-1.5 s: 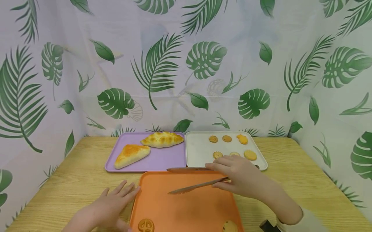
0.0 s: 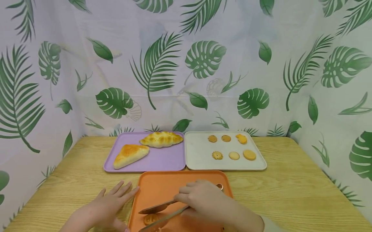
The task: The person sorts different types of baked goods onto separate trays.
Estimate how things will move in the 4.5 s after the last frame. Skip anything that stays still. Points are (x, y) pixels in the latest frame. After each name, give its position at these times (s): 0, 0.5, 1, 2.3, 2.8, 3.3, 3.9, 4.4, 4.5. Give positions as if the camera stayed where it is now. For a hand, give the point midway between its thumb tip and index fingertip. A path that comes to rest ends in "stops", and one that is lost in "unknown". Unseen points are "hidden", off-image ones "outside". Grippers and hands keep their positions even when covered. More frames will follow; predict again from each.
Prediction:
metal serving tongs: (169, 209) (182, 191) (193, 171) (210, 140) (211, 136) (210, 136) (209, 136) (215, 141) (215, 142)
brown smiley-face cookie: (151, 219) (163, 198) (174, 173) (195, 139) stops
right hand: (184, 201) (195, 185) (205, 168) (221, 141) (220, 136) (219, 136) (218, 137) (223, 142) (224, 143)

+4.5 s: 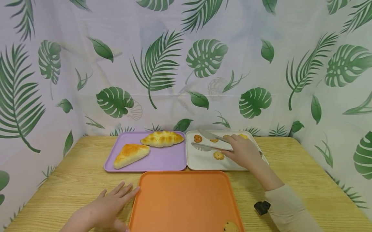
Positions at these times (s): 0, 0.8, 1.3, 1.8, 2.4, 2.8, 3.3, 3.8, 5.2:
metal serving tongs: (217, 142) (244, 166) (250, 182) (254, 193) (249, 208) (243, 198) (241, 202) (241, 200) (227, 156)
round chocolate chip cookie: (231, 227) (231, 227) (231, 227) (231, 227) (230, 228) (219, 215) (218, 213) (217, 211) (205, 160)
right hand: (225, 143) (247, 165) (255, 179) (259, 186) (256, 197) (249, 190) (248, 193) (248, 193) (236, 153)

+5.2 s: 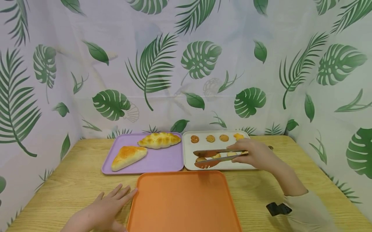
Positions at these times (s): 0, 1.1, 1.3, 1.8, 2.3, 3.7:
metal serving tongs: (223, 155) (214, 149) (214, 149) (222, 148) (241, 158) hidden
right hand: (232, 153) (223, 146) (223, 146) (231, 147) (249, 157) unknown

